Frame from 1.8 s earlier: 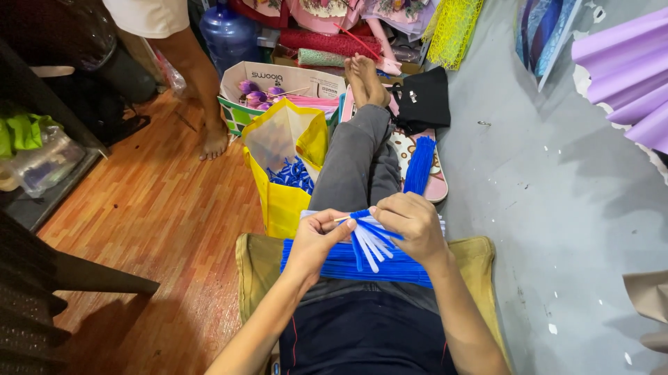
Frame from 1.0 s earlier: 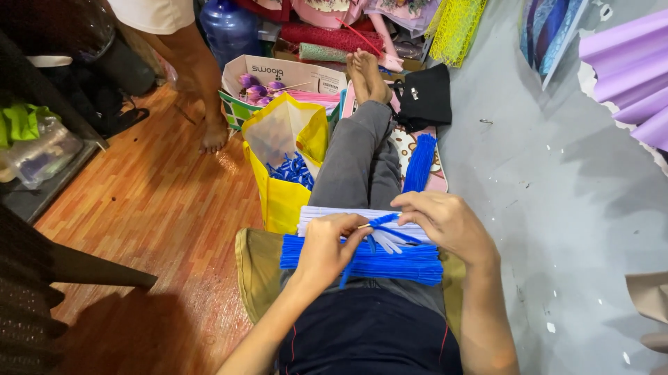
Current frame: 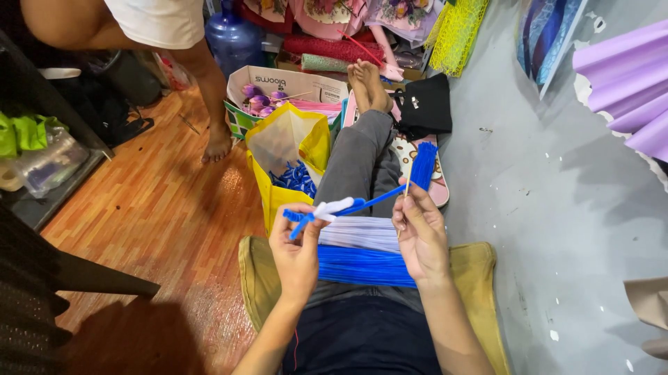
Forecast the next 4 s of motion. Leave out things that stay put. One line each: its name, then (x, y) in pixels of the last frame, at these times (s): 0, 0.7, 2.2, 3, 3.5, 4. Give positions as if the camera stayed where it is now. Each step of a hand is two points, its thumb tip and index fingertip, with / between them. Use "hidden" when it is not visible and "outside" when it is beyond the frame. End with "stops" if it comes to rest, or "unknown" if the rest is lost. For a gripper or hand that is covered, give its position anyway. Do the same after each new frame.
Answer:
blue and white pipe cleaner bunch: (324, 213) (397, 275) (375, 259) (335, 228) (326, 201) (342, 218)
thin wooden stick: (405, 198) (369, 208) (384, 189) (406, 196) (408, 207) (407, 196)
left hand: (318, 214)/(311, 210) (360, 254)/(383, 256) (369, 247)/(375, 245) (342, 224)/(345, 227) (345, 232)/(345, 224) (347, 216)/(365, 207)
right hand: (406, 200)/(403, 181) (381, 216)/(372, 214) (396, 202)/(390, 198) (406, 199)/(406, 200) (407, 214)/(413, 221) (405, 202)/(412, 208)

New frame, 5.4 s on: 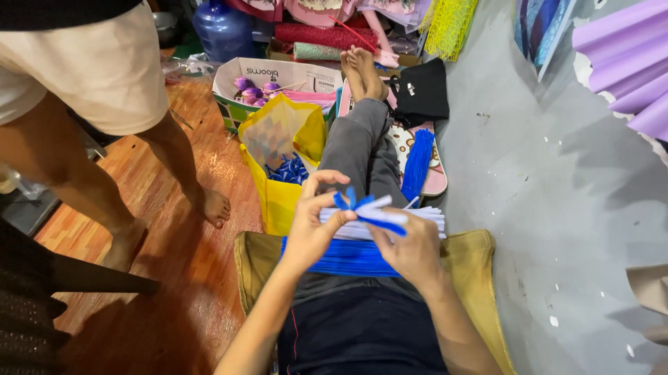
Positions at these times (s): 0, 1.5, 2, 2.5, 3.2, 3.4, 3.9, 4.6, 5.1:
blue and white pipe cleaner bunch: (363, 209) (360, 210) (365, 206) (338, 193) (345, 195) (356, 201) (352, 197) (371, 217) (357, 204)
left hand: (359, 211)/(353, 209) (351, 210)/(351, 211) (357, 218)/(355, 226) (333, 207)/(327, 219) (345, 207)/(346, 208) (357, 212)/(355, 210) (350, 211)/(349, 215) (366, 233)/(362, 240) (352, 217)/(348, 210)
right hand: (366, 218)/(370, 216) (358, 223)/(362, 221) (381, 227)/(383, 235) (401, 217)/(404, 223) (375, 218)/(371, 206) (370, 220)/(372, 210) (377, 213)/(379, 218) (444, 191)/(450, 199) (435, 199)/(440, 186)

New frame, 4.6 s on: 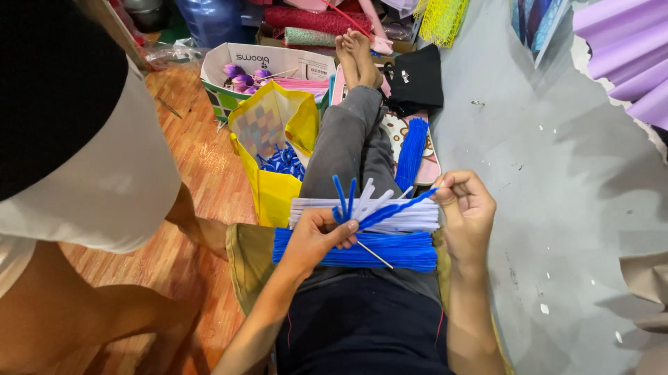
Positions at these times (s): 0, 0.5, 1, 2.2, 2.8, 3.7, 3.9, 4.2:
blue and white pipe cleaner bunch: (365, 208) (351, 195) (367, 213) (385, 240) (353, 190) (385, 221) (387, 222) (391, 230)
left hand: (359, 224)/(356, 231) (345, 208)/(341, 201) (361, 216)/(361, 211) (374, 229)/(372, 231) (344, 203)/(344, 203) (383, 233)/(377, 240) (386, 242)/(381, 256) (387, 256)/(379, 272)
right hand: (440, 181)/(445, 189) (431, 189)/(435, 176) (378, 209)/(377, 204) (455, 175)/(464, 184) (433, 167)/(430, 149) (377, 221)/(352, 213) (380, 218)/(346, 222) (363, 239)/(363, 262)

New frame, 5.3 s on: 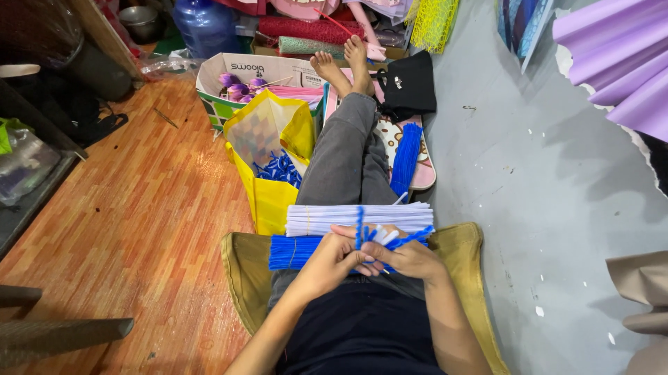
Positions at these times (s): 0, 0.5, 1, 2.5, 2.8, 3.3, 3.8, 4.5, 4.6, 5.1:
blue and white pipe cleaner bunch: (380, 236) (382, 238) (393, 227) (373, 226) (375, 229) (370, 228) (360, 221) (376, 238) stops
left hand: (378, 254)/(381, 263) (380, 262)/(379, 277) (383, 242)/(376, 249) (373, 235)/(376, 231) (375, 239)/(376, 243) (371, 241)/(373, 243) (361, 234)/(362, 235) (374, 252)/(376, 259) (372, 256)/(373, 264) (374, 265)/(374, 267)
right hand: (356, 246)/(353, 253) (361, 243)/(334, 225) (371, 219)/(338, 211) (371, 226)/(336, 201) (373, 231)/(341, 199) (372, 231)/(348, 207) (378, 214)/(377, 208) (343, 257)/(350, 264) (344, 255)/(351, 273) (346, 239)/(343, 265)

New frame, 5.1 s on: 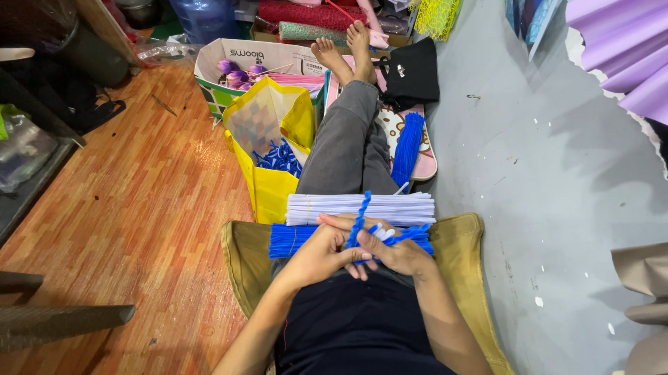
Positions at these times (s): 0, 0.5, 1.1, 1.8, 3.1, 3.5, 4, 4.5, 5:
blue and white pipe cleaner bunch: (378, 233) (388, 222) (394, 223) (383, 223) (394, 228) (398, 224) (395, 227) (388, 217) (366, 205)
left hand: (374, 257)/(374, 258) (372, 232)/(372, 233) (369, 223)/(373, 242) (376, 231)/(377, 232) (377, 236)/(386, 232) (378, 238)/(373, 233) (371, 232)/(368, 238) (368, 224)/(368, 225) (353, 211)/(356, 216)
right hand: (347, 231)/(344, 257) (386, 203)/(342, 191) (377, 210)/(339, 194) (392, 203)/(344, 203) (403, 203)/(357, 190) (415, 204)/(368, 186) (407, 203)/(360, 188) (375, 221)/(351, 179) (365, 210)/(336, 202)

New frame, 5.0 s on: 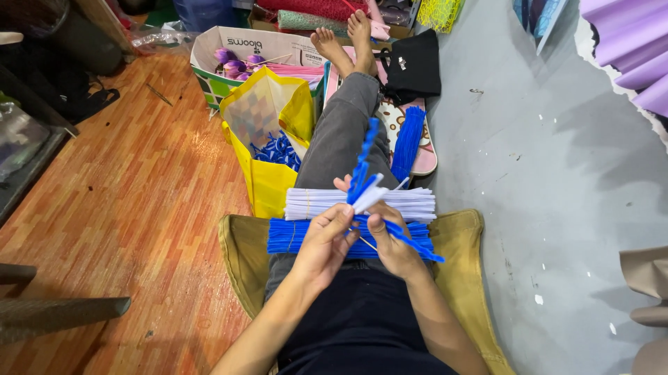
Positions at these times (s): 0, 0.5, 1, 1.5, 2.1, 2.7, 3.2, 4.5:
blue and white pipe cleaner bunch: (367, 200) (389, 212) (394, 217) (393, 216) (397, 220) (389, 216) (396, 214) (390, 211)
left hand: (353, 206)/(356, 211) (375, 229)/(376, 228) (375, 233)/(376, 238) (383, 243)/(375, 227) (379, 228)/(378, 231) (364, 217)/(367, 223) (368, 218)/(369, 226) (368, 217)/(376, 220)
right hand: (367, 206)/(336, 197) (398, 204)/(353, 183) (374, 225)/(342, 195) (386, 202)/(345, 194) (410, 200)/(367, 180) (360, 215)/(336, 182) (374, 218)/(343, 181) (388, 213)/(357, 174)

